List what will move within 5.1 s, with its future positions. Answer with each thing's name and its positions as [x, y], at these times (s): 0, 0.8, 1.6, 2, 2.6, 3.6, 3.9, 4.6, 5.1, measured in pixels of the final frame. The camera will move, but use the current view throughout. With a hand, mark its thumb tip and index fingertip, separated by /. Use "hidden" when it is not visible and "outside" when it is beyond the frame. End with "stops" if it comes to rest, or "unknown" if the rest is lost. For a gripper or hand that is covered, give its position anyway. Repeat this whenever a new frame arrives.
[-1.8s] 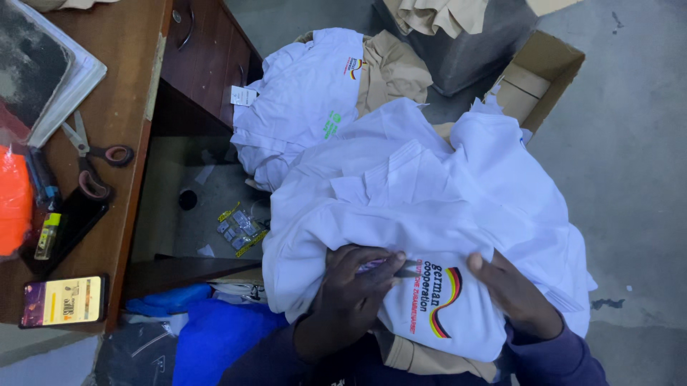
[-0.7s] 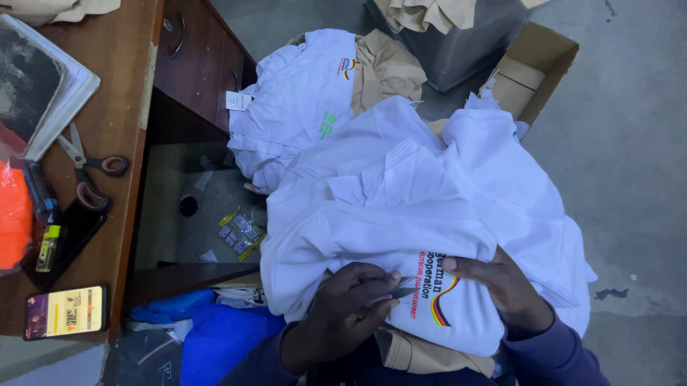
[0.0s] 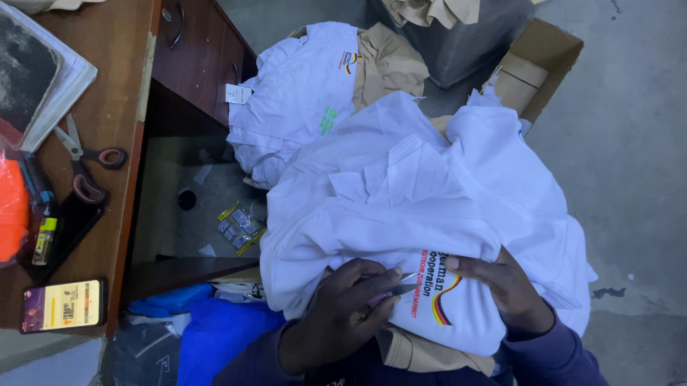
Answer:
white shirt with embroidered german cooperation logo: [399, 236] [398, 235] [402, 237] [414, 232] stops
small metal thread snips: [393, 291] [393, 280] [408, 300] [413, 280] [416, 281] [410, 281] [411, 280] [419, 275] [423, 276]
left hand: [394, 298]/[400, 273] [391, 289]/[402, 273] [399, 313]/[408, 283] [409, 286]/[420, 264] [408, 290]/[422, 270] [419, 286]/[422, 260] [420, 285]/[422, 262] [420, 283]/[428, 260] [424, 285]/[431, 261]
right hand: [454, 270]/[443, 255] [457, 282]/[449, 260] [458, 248]/[436, 224] [452, 247]/[435, 240] [445, 251]/[433, 238] stops

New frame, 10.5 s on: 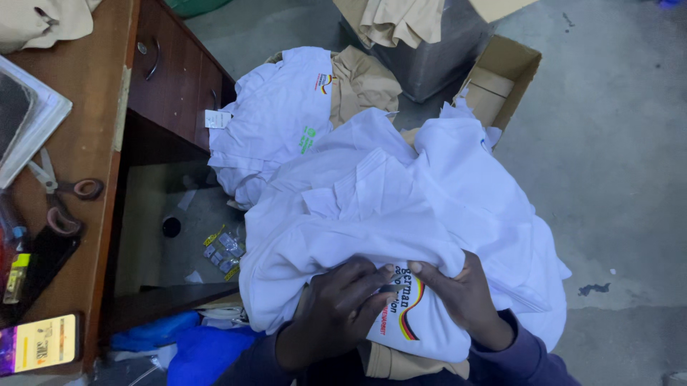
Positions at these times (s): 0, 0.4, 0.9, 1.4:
small metal thread snips: [385, 288] [387, 288] [389, 289] [399, 280]

